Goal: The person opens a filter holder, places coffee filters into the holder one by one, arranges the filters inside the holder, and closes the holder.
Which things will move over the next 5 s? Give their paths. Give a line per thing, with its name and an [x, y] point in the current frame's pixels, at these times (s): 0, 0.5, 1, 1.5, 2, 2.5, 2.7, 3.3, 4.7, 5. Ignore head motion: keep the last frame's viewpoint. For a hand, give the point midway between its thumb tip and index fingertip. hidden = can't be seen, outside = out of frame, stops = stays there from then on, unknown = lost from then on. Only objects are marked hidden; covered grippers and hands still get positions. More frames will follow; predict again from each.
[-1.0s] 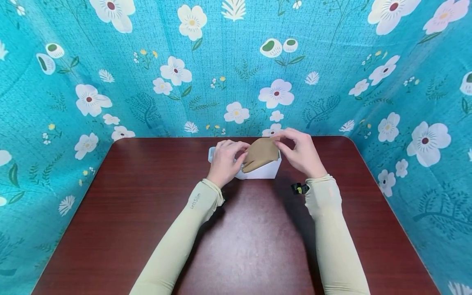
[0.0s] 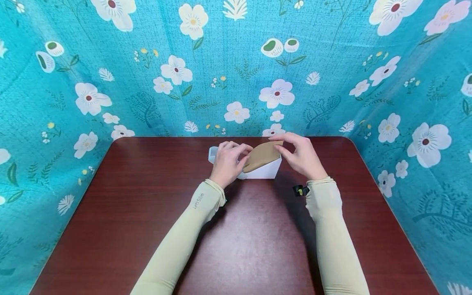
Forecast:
left hand: [255, 153] [258, 155] [257, 157] [257, 159] [257, 161] [256, 162] [257, 162] [246, 151] [226, 159] [235, 161]
right hand: [277, 144] [275, 149] [274, 152] [273, 156] [273, 158] [273, 159] [273, 159] [275, 155] stops

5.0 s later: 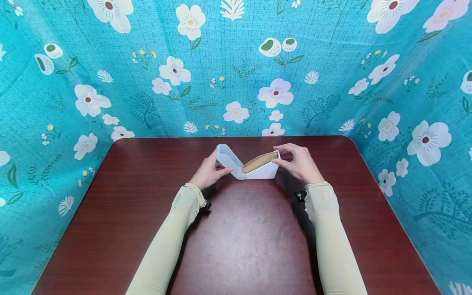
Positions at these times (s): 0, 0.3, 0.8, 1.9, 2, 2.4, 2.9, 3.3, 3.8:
white coffee filter holder with hinged lid: [260, 172] [260, 173] [261, 171] [263, 167] [262, 166] [261, 167] [254, 167] [244, 165] [243, 164]
left hand: [234, 161] [242, 161] [250, 159] [261, 161] [261, 161] [257, 164] [248, 166] [238, 165] [237, 163]
right hand: [278, 155] [277, 155] [278, 155] [277, 153] [277, 153] [276, 154] [269, 155] [258, 154] [257, 150]

